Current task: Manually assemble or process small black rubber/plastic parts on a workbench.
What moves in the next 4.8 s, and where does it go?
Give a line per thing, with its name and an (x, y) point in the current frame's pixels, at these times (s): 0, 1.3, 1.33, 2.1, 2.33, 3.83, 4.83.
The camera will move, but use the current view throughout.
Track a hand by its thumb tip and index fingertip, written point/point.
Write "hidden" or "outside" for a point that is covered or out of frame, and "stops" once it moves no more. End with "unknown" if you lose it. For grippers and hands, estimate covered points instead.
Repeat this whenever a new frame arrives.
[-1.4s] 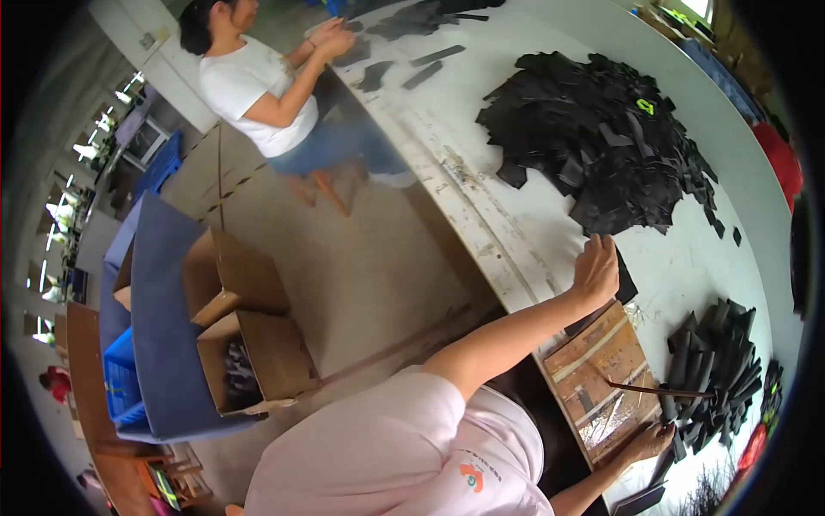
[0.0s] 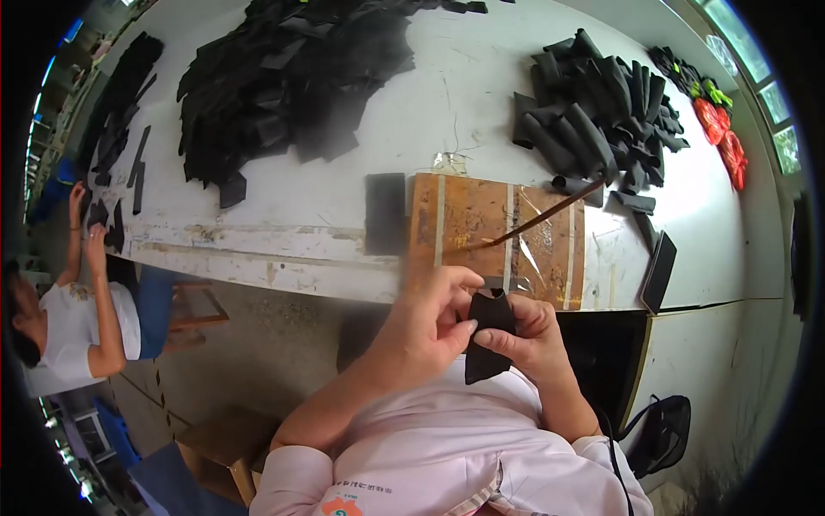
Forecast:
black fabric sleeve: (489, 335) (484, 257) (477, 253) (490, 242) (492, 242) (554, 208) (520, 188)
left hand: (472, 325)/(473, 284) (493, 291)/(492, 281) (491, 288)/(493, 278) (468, 274)/(474, 253) (474, 276)/(478, 255) (542, 215)/(550, 191) (502, 156)/(520, 153)
right hand: (477, 336)/(487, 324) (496, 306)/(508, 278) (498, 301)/(508, 275) (503, 273)/(504, 285) (512, 262)/(509, 274) (557, 232)/(554, 190) (516, 245)/(538, 238)

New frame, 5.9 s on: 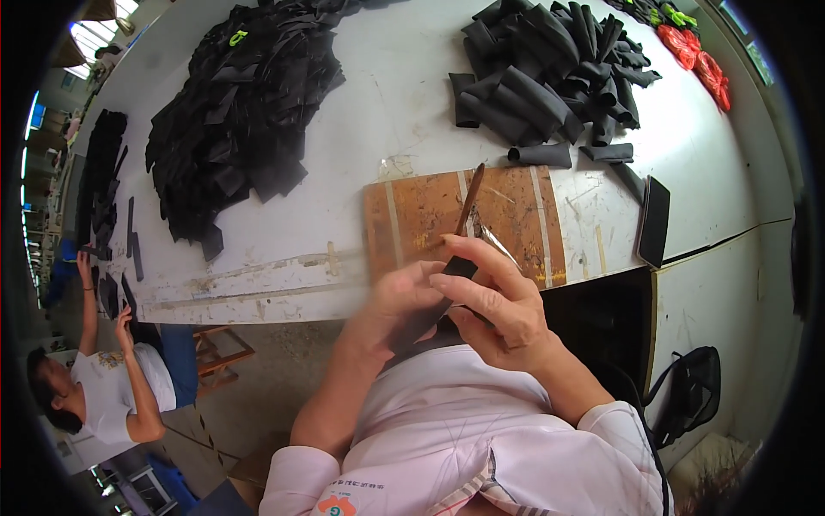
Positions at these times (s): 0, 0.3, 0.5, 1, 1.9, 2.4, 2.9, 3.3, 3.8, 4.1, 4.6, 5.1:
black fabric sleeve: (436, 303) (441, 325) (463, 302) (476, 298) (475, 316) (472, 323) (473, 259) (453, 270) (445, 236) (480, 330) (474, 264) (469, 313)
left hand: (437, 282)/(452, 265) (453, 287)/(471, 280) (450, 288)/(466, 282) (442, 298)/(448, 282) (444, 293)/(450, 288) (443, 312)/(450, 304) (453, 294)/(451, 288) (431, 271)/(428, 258) (424, 271)/(418, 252) (462, 344)/(477, 282) (452, 284)/(442, 272) (440, 292)/(518, 209)
right hand: (457, 307)/(447, 278) (458, 324)/(460, 308) (474, 311)/(479, 302) (491, 284)/(495, 281) (479, 312)/(487, 298) (482, 315)/(479, 300) (465, 308)/(478, 271) (466, 263)/(464, 255) (461, 278)/(459, 287) (495, 290)/(490, 300) (489, 273)/(498, 283) (527, 203)/(515, 237)

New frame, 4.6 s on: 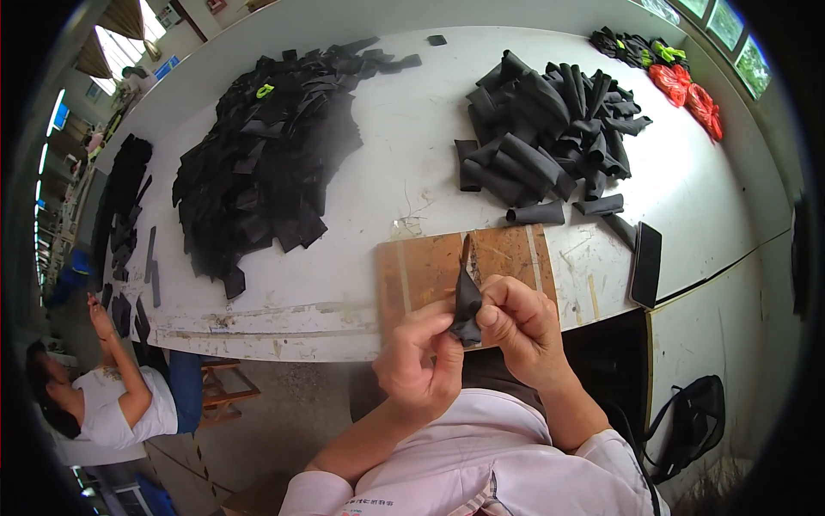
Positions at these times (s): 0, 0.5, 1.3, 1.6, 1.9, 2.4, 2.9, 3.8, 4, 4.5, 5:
black fabric sleeve: (465, 307) (463, 323) (460, 257) (458, 263) (463, 251) (451, 249) (481, 257) (459, 271) (444, 249) (515, 116) (515, 116)
black smartphone: (646, 264) (646, 264) (646, 264) (646, 264) (646, 264) (646, 264) (646, 264) (646, 264) (646, 264) (645, 248) (672, 246)
left hand: (450, 326)/(441, 315) (434, 322)/(488, 263) (430, 243)/(448, 220) (447, 270)/(451, 240) (456, 260)/(456, 243) (495, 259)/(489, 247) (498, 244)/(491, 246) (421, 243)/(439, 236) (411, 241)/(433, 237) (379, 273)/(381, 270) (353, 244)/(354, 240)
right hand: (480, 316)/(489, 324) (501, 258)/(496, 284) (468, 233)/(469, 261) (470, 241)/(468, 266) (483, 247)/(480, 246) (472, 275)/(486, 270) (468, 300)/(476, 278) (454, 298)/(476, 281) (472, 273)/(484, 265) (619, 258)/(661, 253) (661, 257)/(689, 260)

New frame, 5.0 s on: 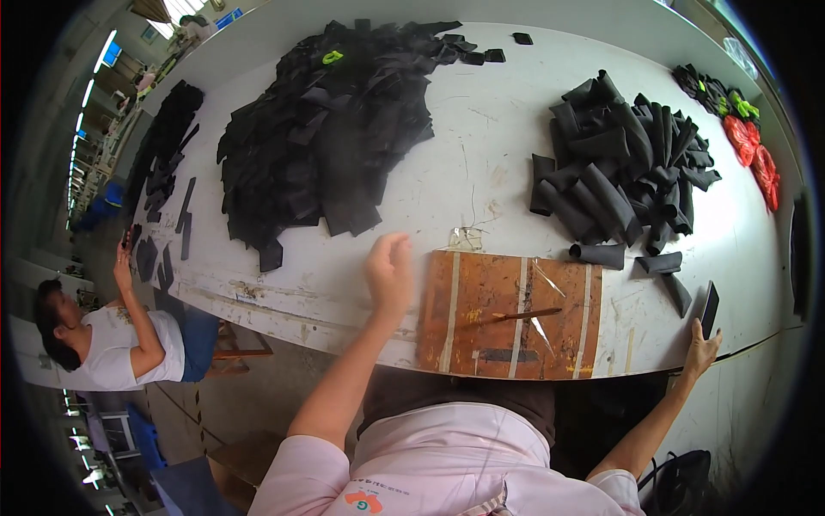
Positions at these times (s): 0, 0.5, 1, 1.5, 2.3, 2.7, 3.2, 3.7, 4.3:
black fabric tube: hidden hidden hidden hidden (313, 142) (303, 138) (418, 116) (510, 145) (510, 145)
left hand: (403, 242)/(405, 238) (340, 186)/(323, 171) (339, 130)/(316, 113) (338, 111)/(331, 106) (312, 162)/(308, 155) (292, 169)/(289, 162) (438, 132)/(414, 99) (315, 134)/(309, 125) (308, 126)/(308, 126)
right hand: (696, 318)/(720, 329) (661, 306)/(668, 296) (618, 287)/(621, 279) stops

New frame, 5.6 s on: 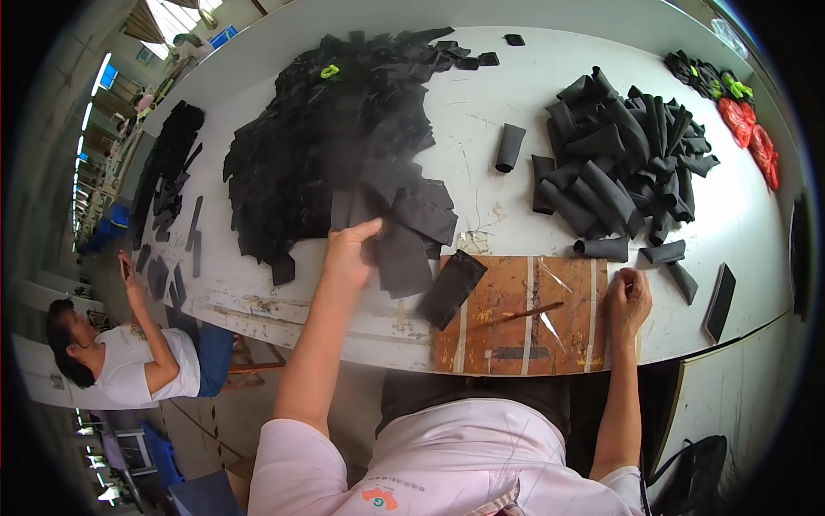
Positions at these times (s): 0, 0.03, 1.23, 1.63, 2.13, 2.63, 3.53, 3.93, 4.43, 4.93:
bunch of flat black fabric pieces: (400, 222) (401, 224) (436, 224) (473, 278) stops
black fabric sleeve: hidden hidden hidden hidden (461, 273) (489, 366) (507, 361) (533, 349) (495, 347) (493, 362)
left hand: (378, 221)/(376, 213) (380, 222)/(379, 214) (413, 275)/(409, 249) (415, 295)/(428, 260) (457, 276)/(453, 276) (447, 373)/(442, 363) (475, 386)/(475, 378) (492, 383)/(492, 374) (490, 369)/(484, 360) (477, 366)/(480, 352)
right hand: (624, 280)/(624, 275) (624, 280)/(624, 275) (623, 277)/(623, 273) (624, 275)/(624, 273) (618, 300)/(618, 297) (475, 378)/(475, 355) (505, 369)/(509, 363) (490, 416)/(526, 381) (509, 370)/(511, 357) (500, 376)/(504, 380)

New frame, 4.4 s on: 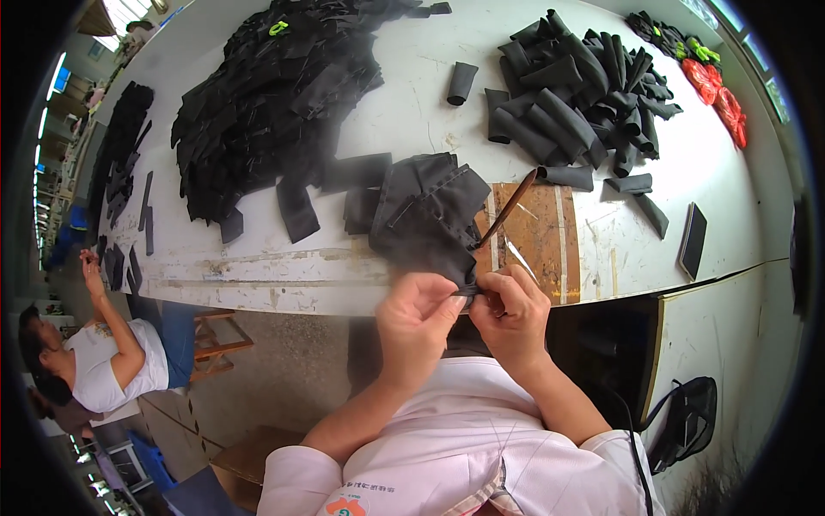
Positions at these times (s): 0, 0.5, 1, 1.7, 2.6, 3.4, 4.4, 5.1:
black fabric sleeve: (462, 280) (461, 294) (456, 384) (485, 195) (451, 194) (472, 211) (681, 146) (681, 146)
black fabric sleeve: hidden hidden hidden hidden hidden hidden (401, 247) (491, 286)
left hand: (459, 300)/(451, 289) (444, 300)/(446, 282) (448, 395)/(486, 330) (472, 186)/(507, 152) (457, 197)/(471, 184) (448, 172)/(477, 165) (382, 261)/(367, 233) (469, 293)/(469, 286)
right hand: (480, 302)/(480, 287) (472, 305)/(477, 310) (483, 341)/(484, 343) (530, 152)/(531, 191) (482, 239)/(514, 215) (484, 243)/(514, 238) (462, 289)/(457, 279) (478, 280)/(495, 279)

